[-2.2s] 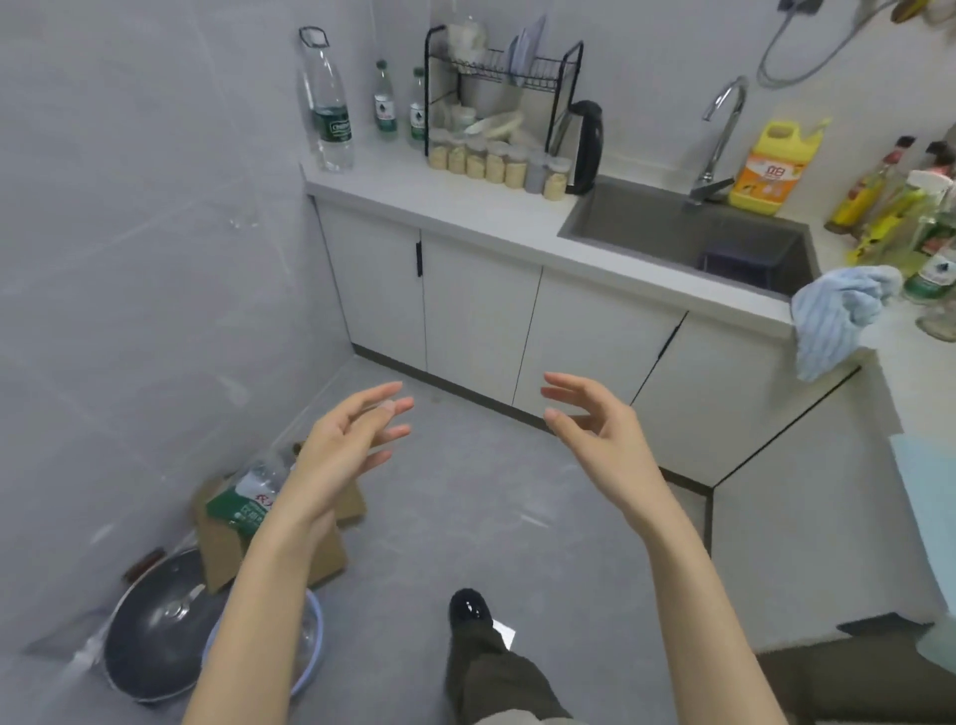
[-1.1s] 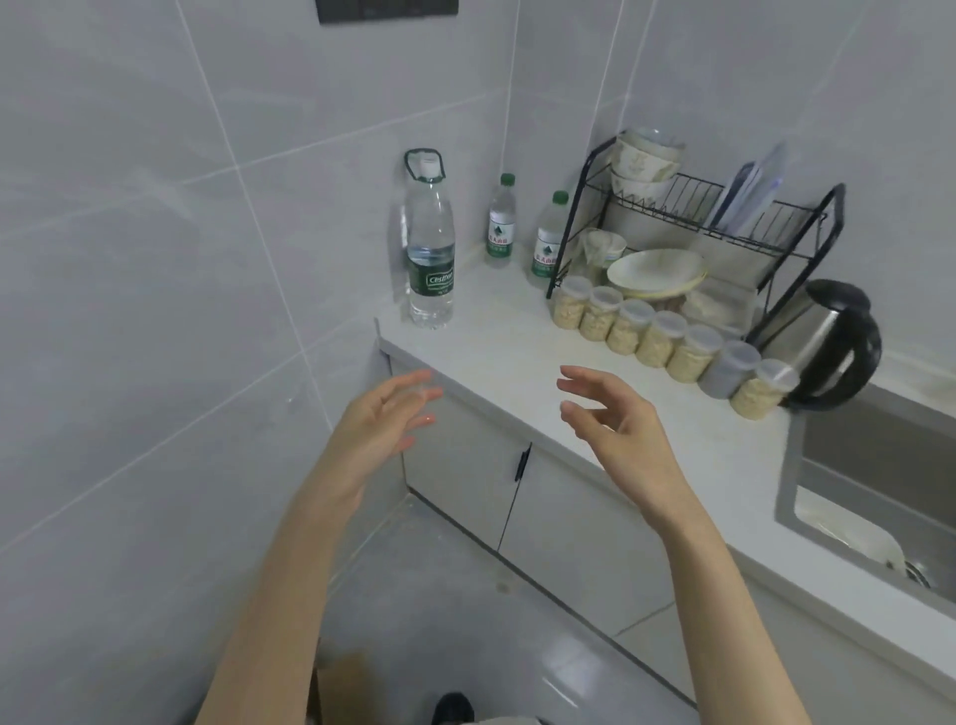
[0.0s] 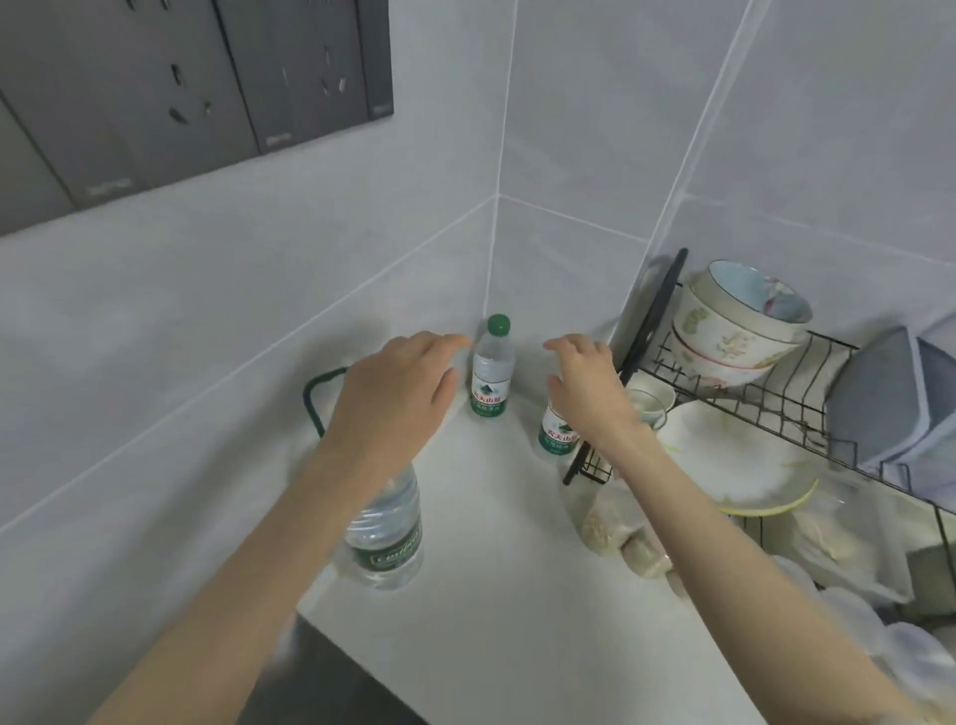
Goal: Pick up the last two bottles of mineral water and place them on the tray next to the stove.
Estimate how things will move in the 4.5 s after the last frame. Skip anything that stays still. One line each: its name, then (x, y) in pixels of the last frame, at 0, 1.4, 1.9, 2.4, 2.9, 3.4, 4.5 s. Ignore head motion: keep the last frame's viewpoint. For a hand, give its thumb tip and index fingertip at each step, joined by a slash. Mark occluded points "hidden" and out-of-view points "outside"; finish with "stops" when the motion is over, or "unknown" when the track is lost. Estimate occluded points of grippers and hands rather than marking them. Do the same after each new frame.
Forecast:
small green-capped water bottle: (560, 423) (530, 403) (497, 411) (474, 398) (483, 406) (493, 503) (475, 547)
small green-capped water bottle: (491, 368) (491, 368) (499, 352) (506, 335) (524, 392) (568, 510) (569, 527)
left hand: (448, 367)/(463, 341) (552, 464)/(516, 388) (526, 466)/(489, 407) (513, 431)/(469, 382) (523, 452)/(477, 397) (527, 564)/(492, 502) (506, 608)/(474, 541)
right hand: (563, 378)/(550, 344) (542, 323)/(532, 291) (509, 340)/(515, 309) (504, 341)/(499, 321) (527, 364)/(528, 338) (587, 486)/(584, 451) (544, 577)/(605, 511)

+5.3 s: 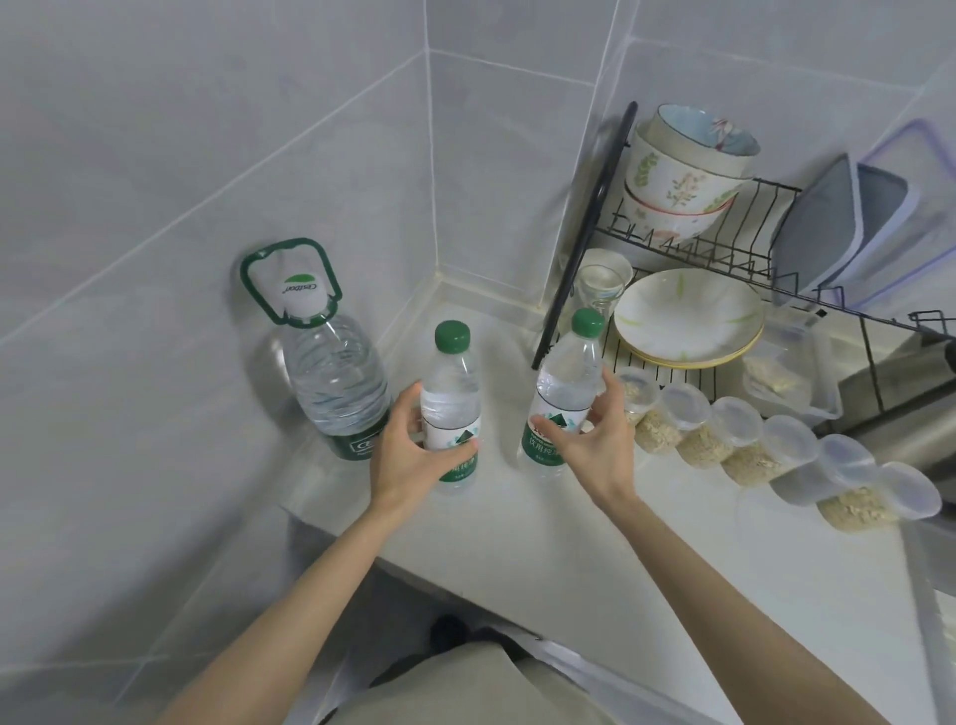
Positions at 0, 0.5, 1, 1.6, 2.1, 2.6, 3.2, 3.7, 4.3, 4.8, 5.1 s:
small green-capped water bottle: (451, 404) (510, 415) (905, 683) hidden hidden hidden hidden hidden hidden hidden hidden
small green-capped water bottle: (565, 392) (647, 477) outside hidden hidden hidden hidden hidden hidden hidden hidden
left hand: (480, 446)/(437, 387) (524, 485)/(503, 394) outside/(938, 660) unknown
right hand: (536, 422)/(591, 364) (592, 512)/(698, 446) outside unknown

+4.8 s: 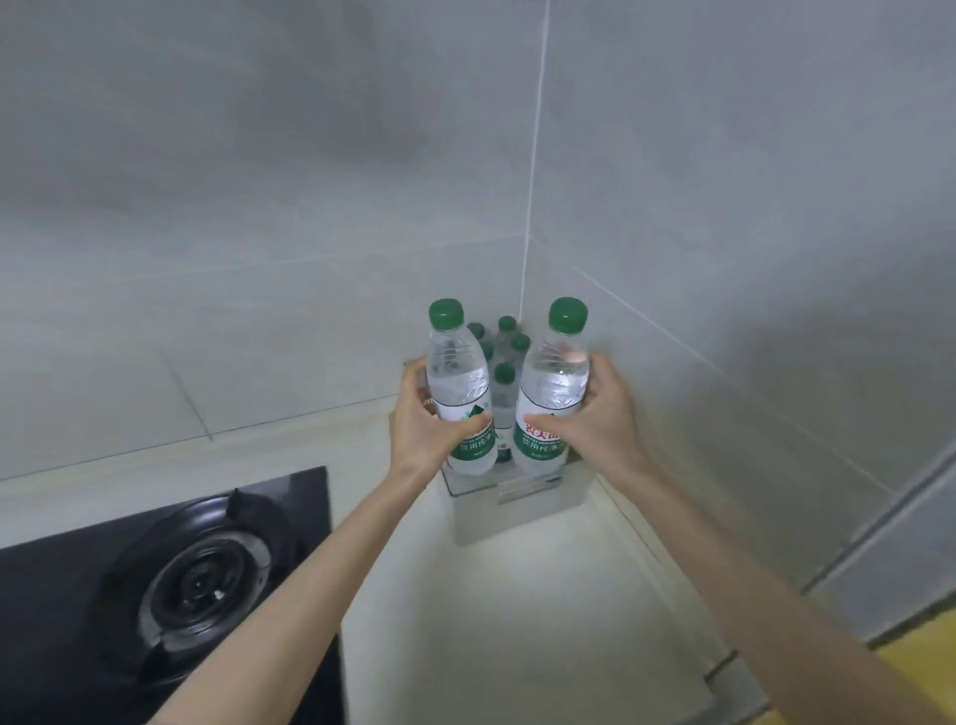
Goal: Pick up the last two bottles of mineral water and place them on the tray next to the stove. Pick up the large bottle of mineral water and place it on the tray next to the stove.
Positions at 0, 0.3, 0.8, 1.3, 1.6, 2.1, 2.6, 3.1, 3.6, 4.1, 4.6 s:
small green-capped water bottle: (460, 389) (470, 413) (469, 440) (473, 453) (472, 452) (472, 456) (478, 449) stops
small green-capped water bottle: (551, 389) (533, 400) (516, 433) (513, 449) (517, 443) (524, 443) (517, 438) (517, 446) stops
left hand: (491, 417)/(441, 365) (502, 436)/(459, 386) (497, 458)/(461, 416) (495, 465)/(467, 429) (502, 459)/(473, 436) (481, 432)/(479, 407) (480, 421)/(480, 399) (481, 419)/(469, 391) (410, 421)/(416, 392) (239, 638)/(251, 586) outside
right hand: (528, 426)/(558, 367) (516, 428)/(536, 375) (509, 461)/(520, 413) (509, 476)/(510, 424) (509, 461)/(508, 418) (518, 424)/(513, 399) (512, 418)/(502, 393) (518, 416)/(509, 377) (488, 431)/(475, 395) (343, 603)/(313, 546) outside

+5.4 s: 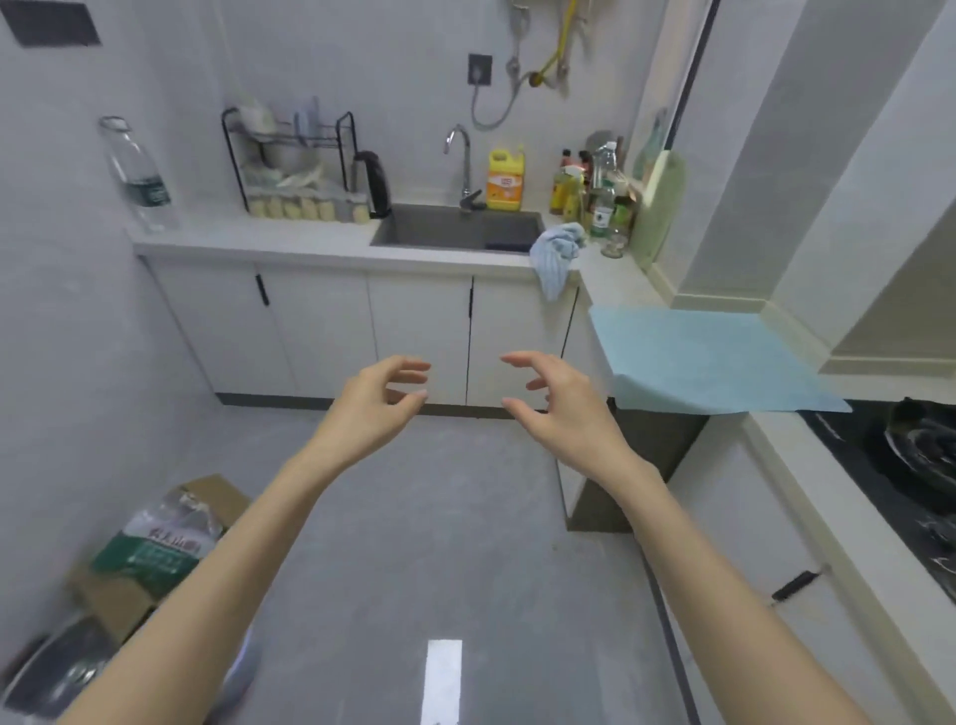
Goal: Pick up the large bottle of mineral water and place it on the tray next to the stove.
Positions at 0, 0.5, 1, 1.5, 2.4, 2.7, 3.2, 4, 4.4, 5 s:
large water bottle with green handle: (140, 179) (140, 179) (140, 179) (140, 179) (140, 179) (140, 179) (144, 178) (148, 161) (181, 152) (276, 164)
left hand: (425, 388)/(434, 363) (263, 290)/(266, 272) (217, 203)/(209, 191) (157, 158)/(140, 145) (113, 127)/(107, 124) (107, 123)/(101, 125) (110, 126)/(106, 127) (116, 110)/(114, 103) (153, 95)/(157, 95) (256, 99)/(265, 98)
right hand: (502, 399)/(501, 355) (335, 289)/(331, 263) (278, 206)/(269, 186) (216, 158)/(205, 140) (160, 124)/(153, 115) (146, 124)/(139, 117) (128, 122)/(127, 125) (135, 107)/(132, 106) (171, 91)/(169, 90) (271, 98)/(272, 100)

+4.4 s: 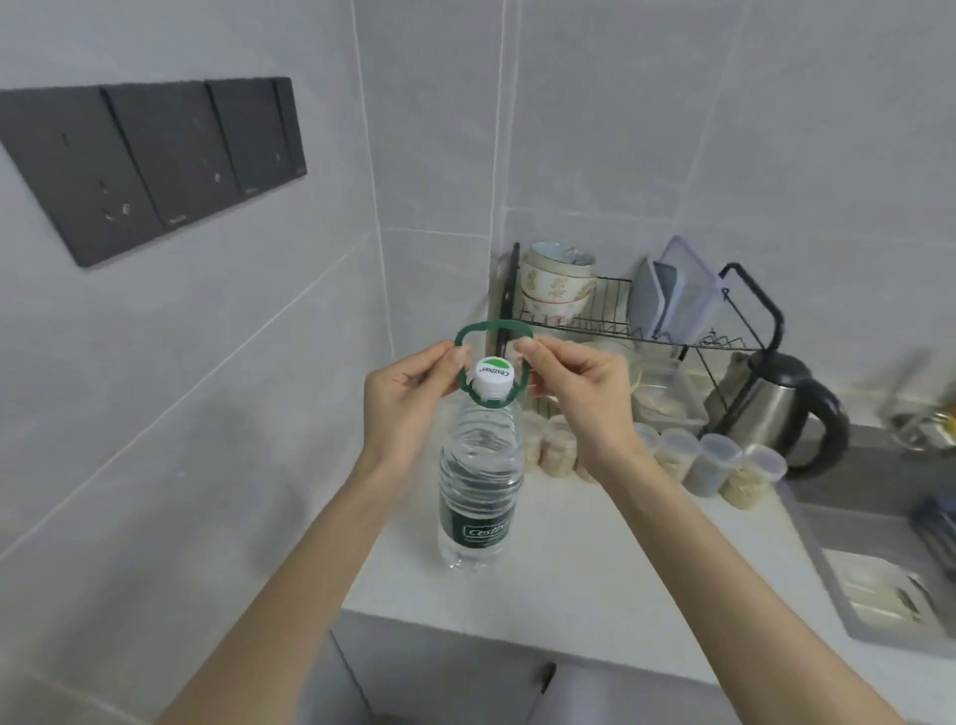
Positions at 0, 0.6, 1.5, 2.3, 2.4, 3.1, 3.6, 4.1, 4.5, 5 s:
large water bottle with green handle: (481, 471) (918, 665) hidden hidden hidden hidden hidden hidden hidden hidden
left hand: (460, 354)/(460, 341) outside unknown
right hand: (520, 344)/(515, 343) outside unknown

